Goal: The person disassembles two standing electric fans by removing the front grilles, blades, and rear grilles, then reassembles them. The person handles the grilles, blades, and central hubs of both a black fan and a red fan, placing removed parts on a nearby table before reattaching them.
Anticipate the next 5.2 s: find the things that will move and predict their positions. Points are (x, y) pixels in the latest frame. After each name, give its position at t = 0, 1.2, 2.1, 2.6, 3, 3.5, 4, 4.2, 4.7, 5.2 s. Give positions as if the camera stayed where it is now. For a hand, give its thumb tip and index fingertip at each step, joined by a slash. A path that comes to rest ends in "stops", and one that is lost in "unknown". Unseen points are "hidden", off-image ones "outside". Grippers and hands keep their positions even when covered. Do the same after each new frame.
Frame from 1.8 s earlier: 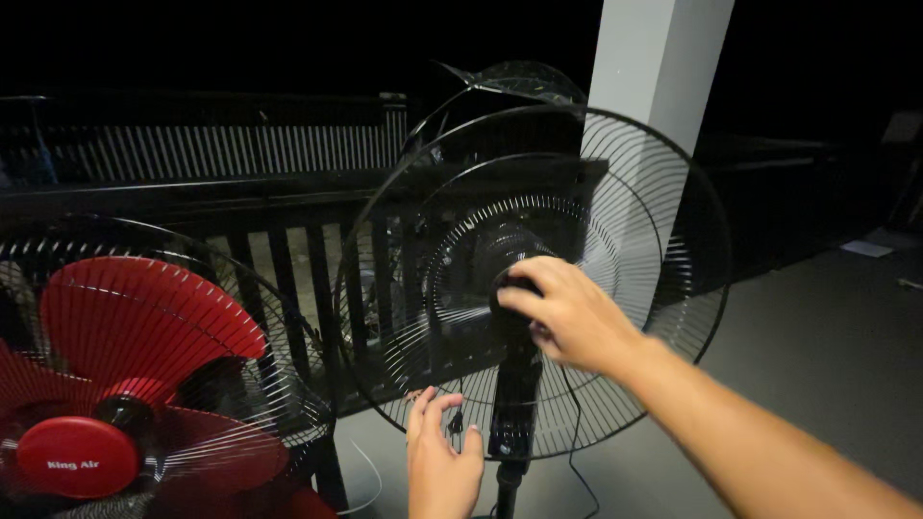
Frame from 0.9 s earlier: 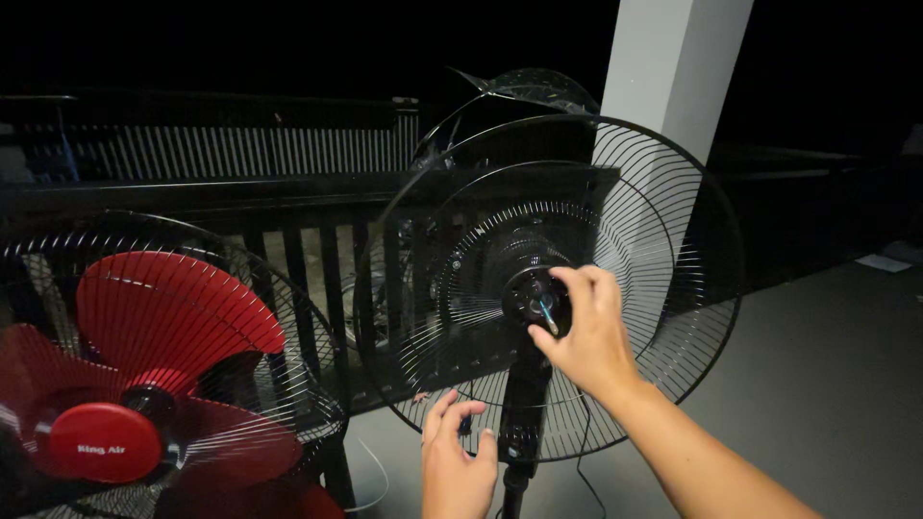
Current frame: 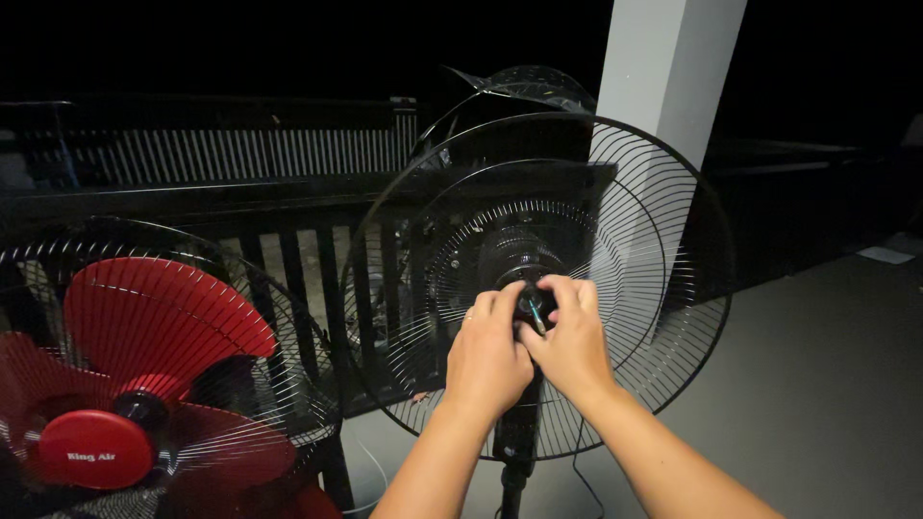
left hand: (516, 337)/(517, 284) (508, 337)/(506, 296) (518, 337)/(517, 290) (512, 342)/(523, 272) (503, 321)/(522, 272) (518, 322)/(506, 296) (507, 323)/(517, 273) (511, 322)/(509, 285) (508, 318)/(501, 297) (507, 327)/(508, 277)
right hand: (523, 325)/(540, 281) (547, 316)/(532, 269) (534, 328)/(529, 283) (555, 306)/(538, 276) (552, 311)/(534, 280) (535, 329)/(526, 283) (546, 307)/(546, 281) (533, 325)/(540, 286) (532, 322)/(532, 276) (542, 312)/(524, 270)

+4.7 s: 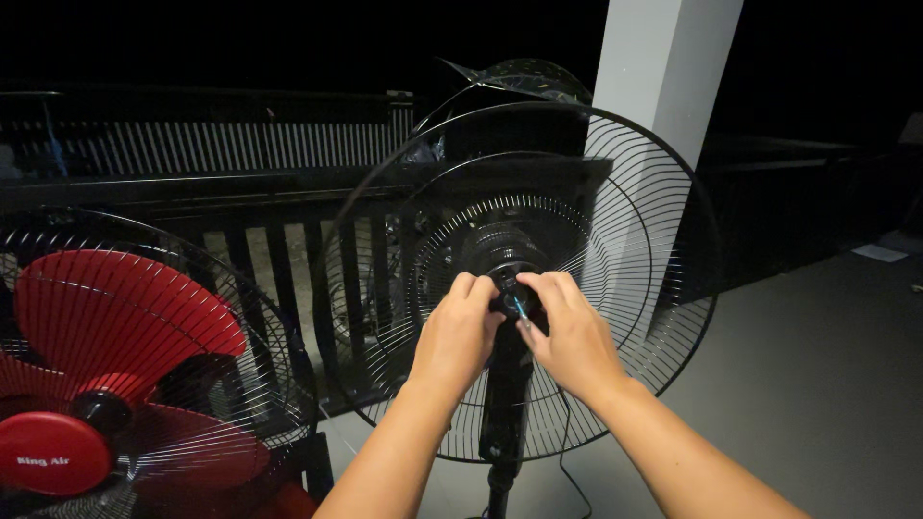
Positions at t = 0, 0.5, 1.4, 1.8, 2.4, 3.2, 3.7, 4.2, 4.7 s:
black plastic locking ring: (515, 300) (512, 300) (517, 313) (516, 312) (527, 311) hidden hidden outside hidden
left hand: (498, 319)/(491, 297) (497, 328)/(498, 276) (497, 334)/(499, 285) (511, 330)/(500, 301) (510, 324)/(501, 303) unknown
right hand: (523, 324)/(522, 276) (533, 312)/(513, 269) (514, 336)/(523, 284) (517, 342)/(537, 283) (523, 345)/(546, 273) outside unknown

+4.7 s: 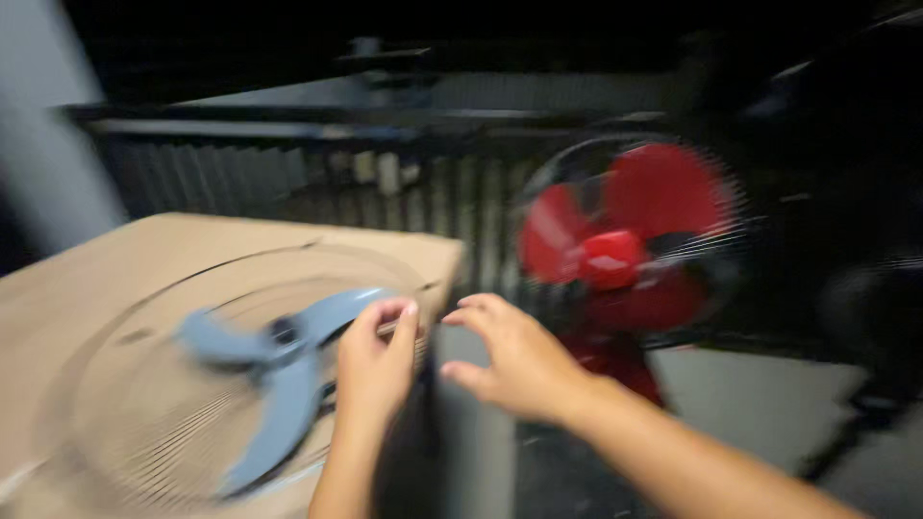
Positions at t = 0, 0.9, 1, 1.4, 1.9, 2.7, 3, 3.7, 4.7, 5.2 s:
black wire rear grille: (887, 296) (887, 296) (887, 296) (887, 296) (919, 261) outside (839, 218) (355, 201) (252, 349) (244, 357)
left hand: (410, 308)/(411, 308) outside outside (807, 312)/(760, 291) (770, 304)/(757, 294) (717, 339)/(701, 331) (652, 321)/(631, 309) (107, 358)/(89, 345) outside (5, 445)/outside
right hand: (449, 372)/(452, 318) outside outside outside outside outside outside (612, 253)/(601, 234) (408, 313)/(407, 320) (397, 344)/(401, 339)

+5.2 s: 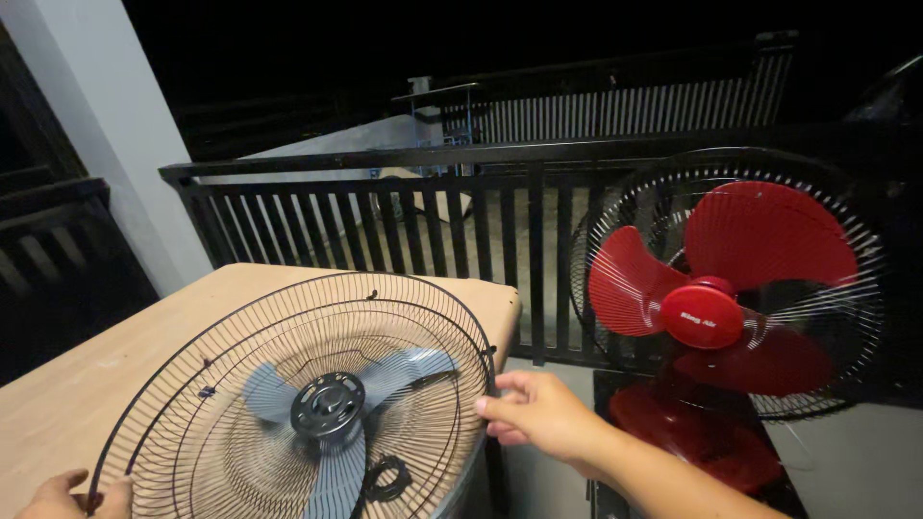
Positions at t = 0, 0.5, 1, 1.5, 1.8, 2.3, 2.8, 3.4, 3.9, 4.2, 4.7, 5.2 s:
black wire rear grille: (326, 407) (412, 346) stops
front grille with red King Air badge: (701, 317) (701, 317) (701, 317) (701, 326) (696, 312) (699, 349) (739, 350) (781, 349) (775, 352) (758, 359) (672, 363) (676, 366)
right hand: (479, 401)/(481, 392) (545, 438)/(547, 402) (863, 387)/(898, 378) (840, 355)/(913, 325) (859, 332)/(901, 292) (865, 367)/(912, 340) outside outside outside outside (845, 476)/(829, 459) (818, 471)/(806, 457)

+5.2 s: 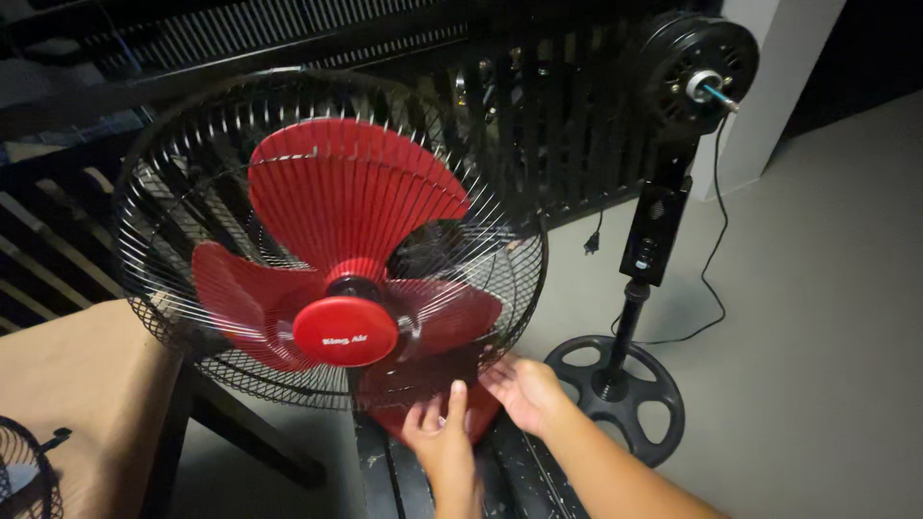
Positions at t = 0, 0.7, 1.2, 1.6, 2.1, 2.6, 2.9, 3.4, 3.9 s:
front grille with red King Air badge: (345, 332) (358, 326) (345, 331) (367, 326) (330, 337) (317, 345) (323, 344) (359, 325) (355, 311)
left hand: (457, 390)/(419, 399) (464, 376)/(450, 358) (459, 378)/(453, 365) (414, 390)/(399, 373) (393, 400)/(397, 385) (392, 401)/(406, 376) (396, 402)/(409, 381) (406, 397)/(399, 386) (283, 388)/(315, 376)
right hand: (504, 358)/(493, 350) (498, 337)/(483, 334) (494, 359)/(486, 334) (501, 357)/(495, 337) (505, 336)/(481, 333) (503, 349)/(485, 351) (504, 365)/(488, 365) (342, 369)/(358, 266) (353, 311)/(323, 186)

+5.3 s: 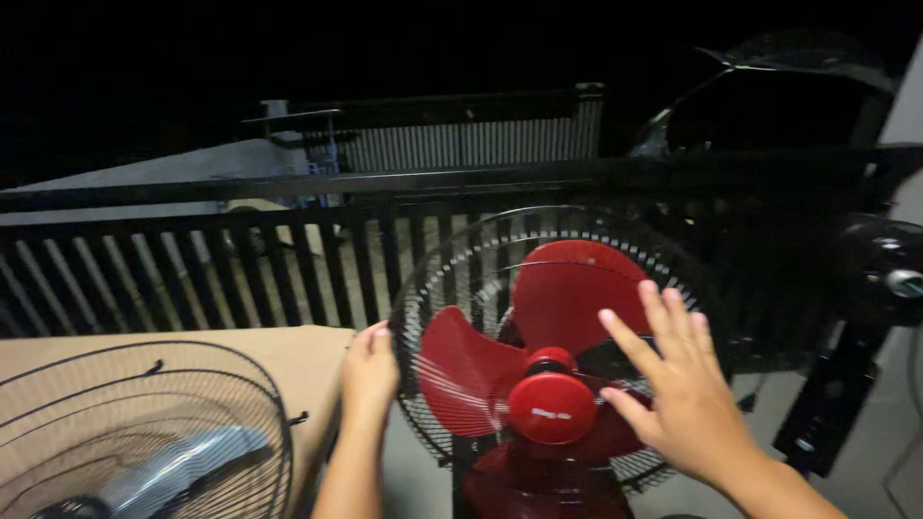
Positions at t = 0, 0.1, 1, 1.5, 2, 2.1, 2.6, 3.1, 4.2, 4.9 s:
front grille with red King Air badge: (552, 408) (551, 409) (558, 419) (554, 424) (546, 419) (543, 414) (544, 415) (557, 407) (495, 345) outside
left hand: (382, 325)/(384, 323) (379, 319)/(388, 329) (396, 318)/(395, 332) (393, 305)/(405, 328) (374, 315)/(372, 328) (386, 328)/(372, 329) (413, 327)/(374, 325) (429, 306)/(386, 300) outside/(12, 346) outside
right hand: (606, 393)/(607, 314) (607, 393)/(607, 313) (623, 354)/(698, 267) (622, 360)/(703, 271) (666, 373)/(768, 337) (678, 382)/(750, 361) (667, 402)/(736, 378) (698, 398)/(774, 357) unknown

